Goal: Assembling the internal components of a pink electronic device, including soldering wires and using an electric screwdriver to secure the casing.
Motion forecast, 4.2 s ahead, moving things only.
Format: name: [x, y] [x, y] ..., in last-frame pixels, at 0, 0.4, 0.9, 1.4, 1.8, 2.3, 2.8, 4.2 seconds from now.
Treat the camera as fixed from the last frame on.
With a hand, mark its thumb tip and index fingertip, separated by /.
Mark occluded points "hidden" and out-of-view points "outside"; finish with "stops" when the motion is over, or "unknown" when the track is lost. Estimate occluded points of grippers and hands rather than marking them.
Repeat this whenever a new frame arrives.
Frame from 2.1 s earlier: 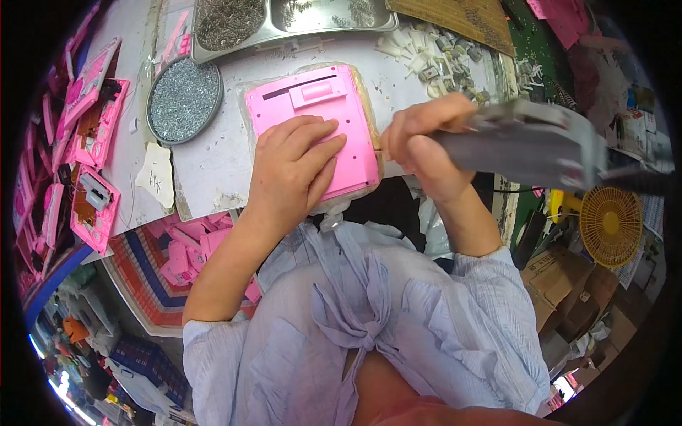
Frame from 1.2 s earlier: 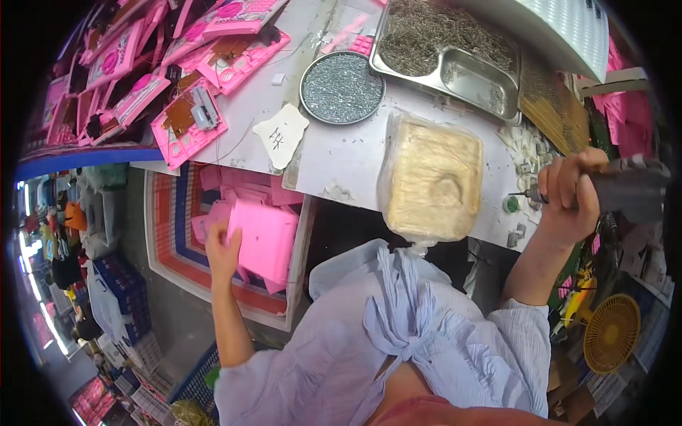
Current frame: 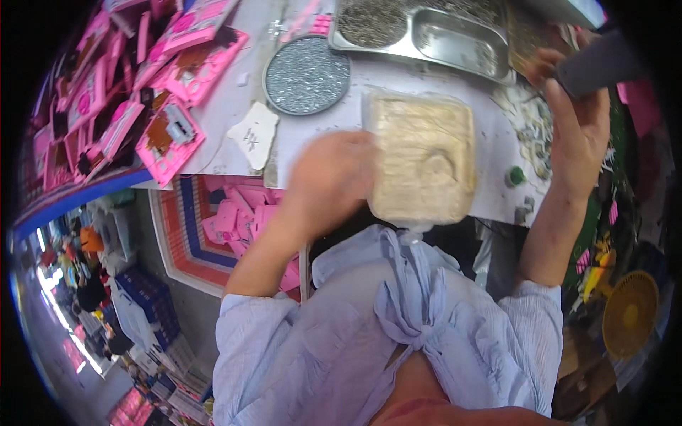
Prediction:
grey electric screwdriver: [597, 64] [584, 39] [572, 29] [585, 25] [597, 45] hidden hidden hidden
open pink casing with circuit board: [198, 23] [198, 23] [198, 23] [198, 23] [195, 25] [150, 2] [430, 110] [421, 153]
left hand: [365, 172]/[371, 151] [261, 90]/[257, 85] [295, 74]/[294, 62] [425, 29]/[421, 10] [193, 49]/[183, 35] [117, 31]/[123, 24] [353, 171]/[339, 125] [423, 214]/[432, 205]
right hand: [550, 83]/[565, 46] [542, 67]/[555, 29] [531, 64]/[542, 23] [531, 63]/[547, 26] [547, 73]/[562, 40] [502, 123]/[520, 78] [476, 121]/[451, 109] [472, 209]/[467, 171]

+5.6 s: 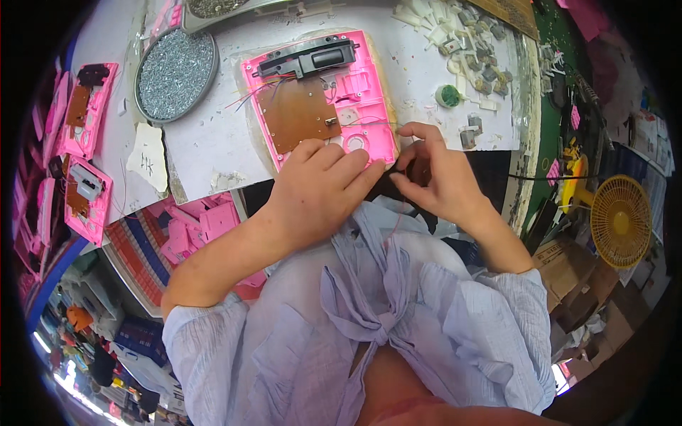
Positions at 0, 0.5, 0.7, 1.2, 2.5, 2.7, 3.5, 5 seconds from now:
left hand: [356, 189]/[381, 165] [352, 198]/[371, 173] [320, 201]/[328, 186] [299, 226]/[298, 213] [306, 200]/[299, 193] [304, 200]/[298, 192] [301, 199]/[296, 187] outside
right hand: [401, 171]/[399, 135] [386, 234]/[369, 217] [354, 193]/[340, 153] [315, 196]/[302, 177] unknown

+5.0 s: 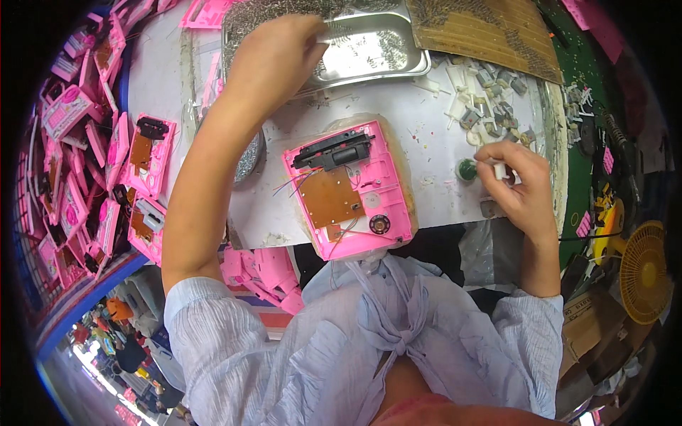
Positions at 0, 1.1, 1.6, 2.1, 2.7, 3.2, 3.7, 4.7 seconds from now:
white plastic plunger: [500, 170] [394, 253] [402, 250] [452, 209] [423, 199] [467, 180] [489, 186] [441, 248]
small metal spring: hidden [364, 253] [381, 250] [427, 218] [395, 200] [427, 197] [464, 193] [412, 238]
left hand: [323, 52]/[324, 38] [350, 255]/[370, 246] [363, 246]/[383, 250] [387, 200]/[376, 193] [356, 201]/[352, 195] [393, 209]/[392, 198] [452, 189]/[455, 193] [398, 241]/[402, 232]
right hand: [483, 166]/[482, 158] [413, 265]/[391, 251] [421, 262]/[403, 249] [459, 220]/[445, 196] [434, 204]/[424, 187] [482, 181]/[473, 160] [466, 202]/[489, 199] [436, 261]/[432, 241]

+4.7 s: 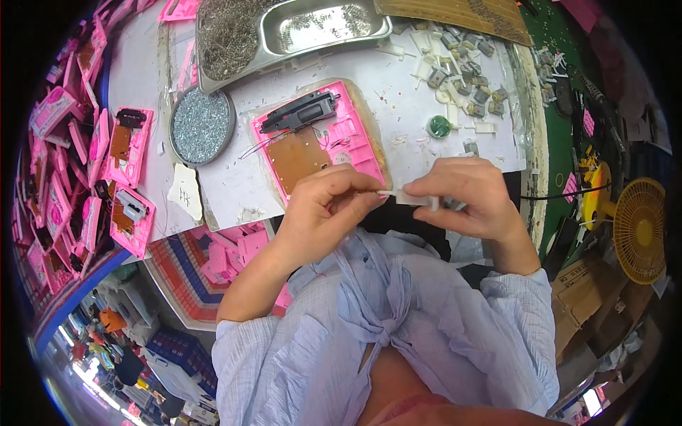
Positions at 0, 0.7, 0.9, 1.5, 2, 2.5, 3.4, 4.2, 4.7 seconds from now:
white plastic plunger: [416, 197] [413, 142] [390, 153] [349, 158] [346, 158] [349, 158] stops
small metal spring: [385, 193] [383, 146] [363, 160] hidden hidden hidden hidden hidden hidden
small silver motor: hidden hidden hidden hidden hidden hidden [494, 155] [377, 157] [460, 140]
left hand: [371, 199]/[375, 190] [356, 148]/[349, 142] [331, 150]/[324, 144] [322, 158]/[315, 156] [327, 156]/[319, 155] [329, 158]/[322, 156] [331, 181]/[327, 169] [362, 183]/[362, 159] [389, 27]/[382, 19]
right hand: [413, 214]/[405, 189] [416, 155]/[408, 132] [400, 165]/[392, 137] [364, 172]/[357, 151] [366, 165]/[355, 147] [378, 166]/[357, 146] [481, 164]/[496, 138] [388, 174]/[384, 120] [452, 159]/[446, 124]

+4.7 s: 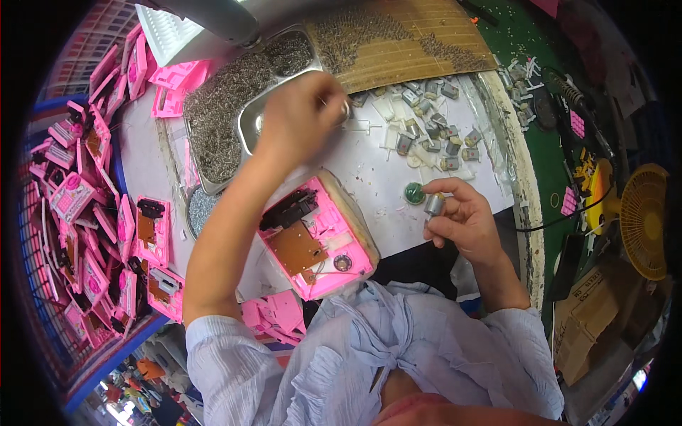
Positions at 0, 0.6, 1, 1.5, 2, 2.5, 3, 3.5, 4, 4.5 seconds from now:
small silver motor: [433, 203] [424, 205] [422, 205] [420, 205] [419, 205] [423, 204] [422, 203] [423, 202] [467, 163] [463, 196]
cardboard sheet with screws: [400, 43] [400, 43] [400, 43] [400, 43] [400, 43] [400, 43] [400, 43] [400, 43] [419, 43] [420, 31]
left hand: [345, 109]/[338, 100] [322, 74]/[317, 68] [330, 70]/[327, 63] [331, 72]/[327, 64] [336, 70]/[328, 65] [350, 81]/[347, 75] [339, 84]/[336, 77] [345, 78]/[332, 73] [347, 72]/[332, 53] [361, 69]/[324, 39]
right hand: [427, 225]/[418, 189] [419, 224]/[409, 190] [417, 225]/[407, 190] [416, 226]/[406, 190] [415, 225]/[404, 189] [418, 226]/[408, 189] [417, 224]/[407, 188] [417, 223]/[406, 186] [456, 182]/[455, 144] [454, 216]/[452, 172]

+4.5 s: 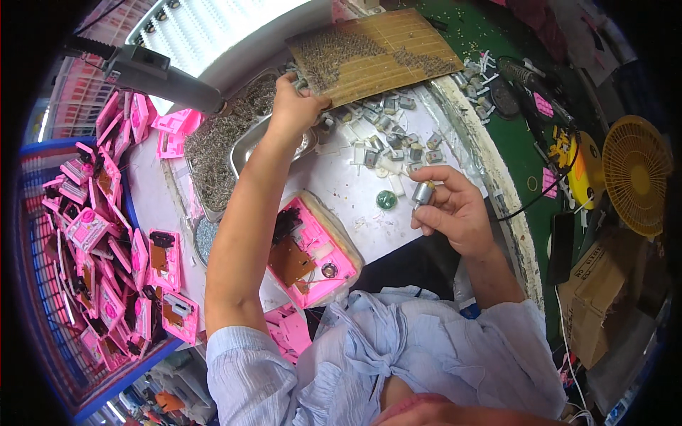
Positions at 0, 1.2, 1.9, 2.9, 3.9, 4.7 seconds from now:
small silver motor: [423, 194] [395, 192] [395, 192] [395, 193] [394, 193] [417, 190]
cardboard sheet with screws: [373, 55] [361, 73] [353, 78] stops
left hand: [328, 100]/[296, 77] [304, 113]/[293, 113] [280, 107]/[277, 104] [292, 109]/[286, 107] [291, 99]/[286, 96] [287, 150]/[290, 148]
right hand: [417, 213]/[410, 174] [391, 213]/[383, 179] [391, 213]/[383, 177] [390, 212]/[384, 178] [388, 212]/[382, 179] [421, 205]/[409, 179]

